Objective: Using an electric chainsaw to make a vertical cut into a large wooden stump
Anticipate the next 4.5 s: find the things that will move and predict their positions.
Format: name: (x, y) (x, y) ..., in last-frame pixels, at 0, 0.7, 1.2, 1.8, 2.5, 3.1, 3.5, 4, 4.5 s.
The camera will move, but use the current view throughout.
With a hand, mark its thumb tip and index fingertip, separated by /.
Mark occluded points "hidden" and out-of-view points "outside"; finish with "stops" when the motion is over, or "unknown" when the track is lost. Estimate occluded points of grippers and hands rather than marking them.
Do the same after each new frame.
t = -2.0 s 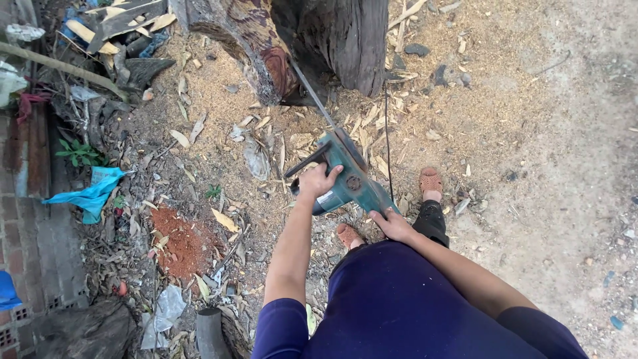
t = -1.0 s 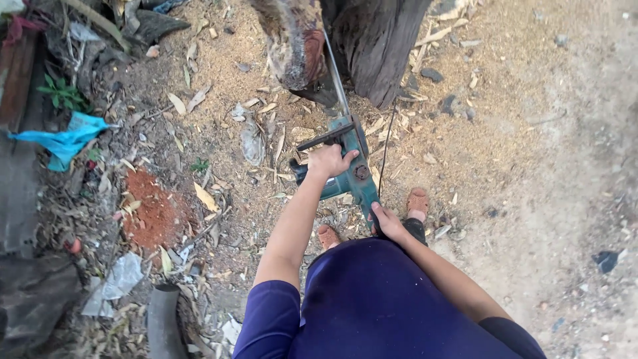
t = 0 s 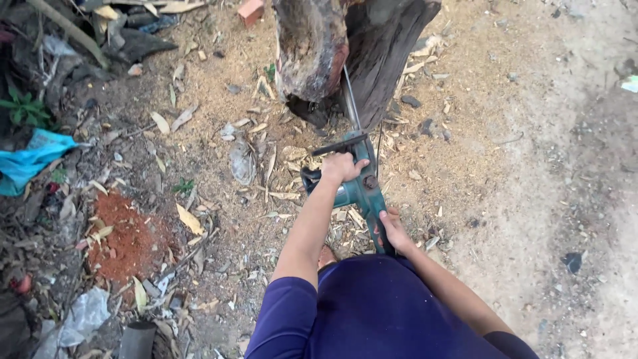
left hand: (369, 160)/(350, 167) (369, 162)/(349, 168) (370, 159)/(350, 164) (369, 164)/(350, 171) (366, 167)/(348, 175) (363, 172)/(344, 180) (360, 172)/(341, 180) stops
right hand: (380, 209)/(374, 231) (376, 213)/(373, 234) (382, 206)/(379, 228) (377, 215)/(379, 237) (377, 217)/(380, 237) (378, 219)/(382, 238) (379, 215)/(382, 235) (377, 217)/(381, 238) (384, 213)/(388, 238)

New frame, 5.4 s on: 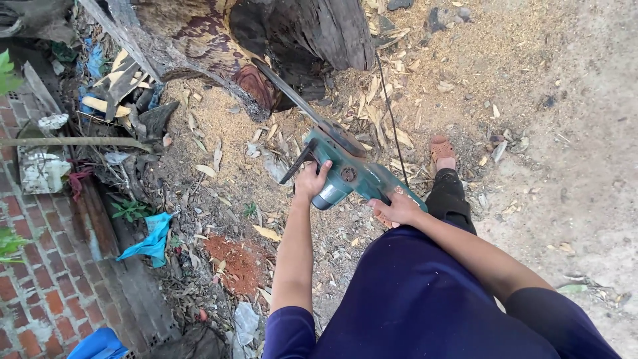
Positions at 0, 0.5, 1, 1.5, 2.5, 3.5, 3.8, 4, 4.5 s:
teal electric chainsaw: (337, 163) (338, 157) (339, 156) (336, 153) (346, 147) (369, 142) stops
left hand: (330, 162)/(323, 173) (332, 156)/(327, 164) (330, 155)/(328, 155) (330, 150)/(325, 157) (345, 142)/(327, 160) (373, 137)/(355, 157) (372, 134)/(353, 152) (368, 131)/(351, 151) (371, 162)/(354, 158)
right hand: (369, 201)/(377, 216) (372, 194)/(388, 205) (373, 194)/(391, 211) (373, 190)/(391, 198) (386, 178)/(389, 187) (420, 168)/(424, 187) (419, 167)/(426, 188) (415, 164)/(424, 185) (419, 199)/(423, 199)

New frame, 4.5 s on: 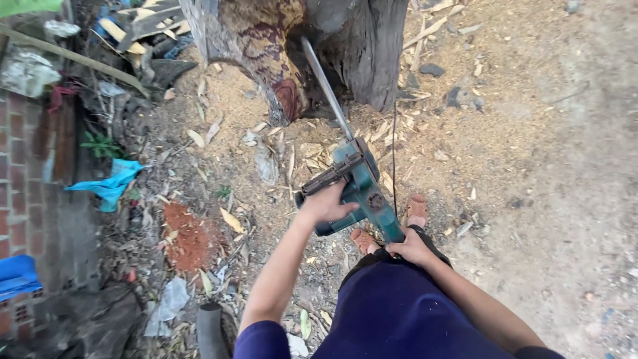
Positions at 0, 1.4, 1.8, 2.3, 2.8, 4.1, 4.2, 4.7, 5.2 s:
teal electric chainsaw: (361, 182) (362, 176) (364, 176) (360, 171) (359, 169) (367, 165) (367, 164) (374, 169) (381, 170)
left hand: (360, 204)/(346, 193) (355, 185)/(338, 193) (357, 187)/(339, 195) (351, 179)/(335, 187) (352, 177)/(337, 187) (336, 174)/(326, 185) (338, 173)/(327, 185) (335, 181)/(332, 195) (342, 186)/(339, 201)
right hand: (385, 248)/(390, 249) (395, 231)/(402, 234) (402, 231)/(403, 232) (396, 223)/(401, 228) (398, 222)/(399, 222) (411, 215)/(409, 214) (411, 214)/(411, 214) (421, 221)/(421, 220) (428, 222)/(435, 224)

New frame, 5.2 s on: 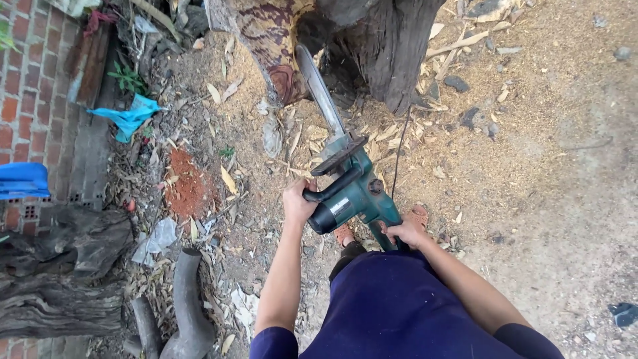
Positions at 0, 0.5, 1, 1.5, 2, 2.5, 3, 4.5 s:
teal electric chainsaw: (355, 176) (352, 173) (355, 176) (352, 172) (347, 169) (353, 168) (361, 166) (344, 167)
left hand: (314, 180)/(307, 194) (312, 176)/(307, 188) (313, 179)/(309, 191) (313, 172)/(307, 186) (311, 168)/(307, 175) (313, 171)/(309, 182) (319, 172)/(315, 187) (307, 171)/(299, 180)
right hand: (385, 235)/(391, 239) (384, 229)/(387, 233) (386, 231)/(389, 233) (384, 227)/(388, 227) (372, 223)/(377, 225) (384, 222)/(388, 227) (398, 220)/(403, 225) (374, 220)/(377, 226)

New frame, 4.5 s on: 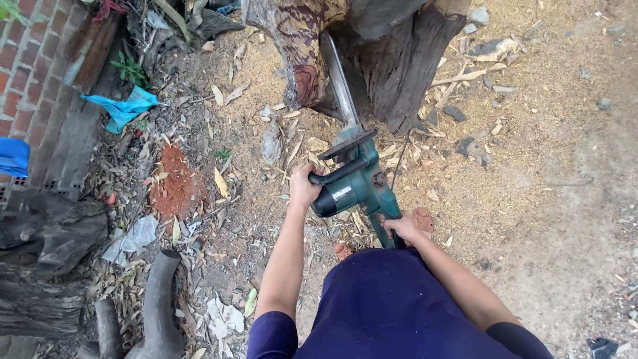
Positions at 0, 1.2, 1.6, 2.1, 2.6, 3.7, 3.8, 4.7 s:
left hand: (324, 167)/(314, 176) (323, 157)/(315, 164) (321, 164)/(311, 173) (319, 156)/(312, 163) (321, 154)/(313, 161) (322, 164)/(312, 172) (322, 166)/(313, 173) (323, 180)/(313, 187)
right hand: (383, 225)/(386, 232) (378, 219)/(377, 219) (376, 225)/(377, 224) (377, 220)/(376, 220) (373, 217)/(374, 218) (377, 224)/(379, 224) (377, 226)/(377, 225) (379, 238)/(380, 236)

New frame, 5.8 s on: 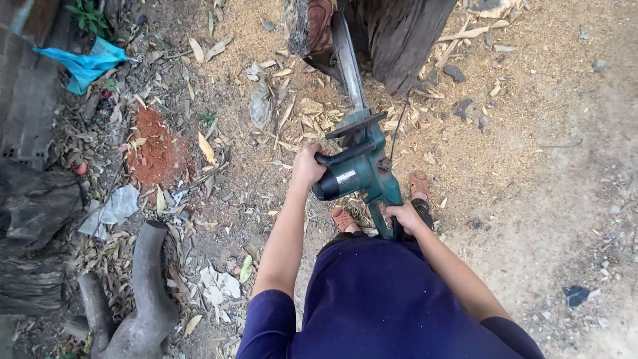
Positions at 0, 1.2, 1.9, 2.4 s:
teal electric chainsaw: (365, 153) (337, 173) (301, 180) (319, 174)
left hand: (330, 152)/(321, 157) (303, 167)/(292, 172) (268, 168)/(259, 169) (289, 161)/(285, 161)
right hand: (383, 213)/(385, 212) (340, 233)/(341, 232) (293, 238)/(296, 239) (311, 236)/(312, 242)

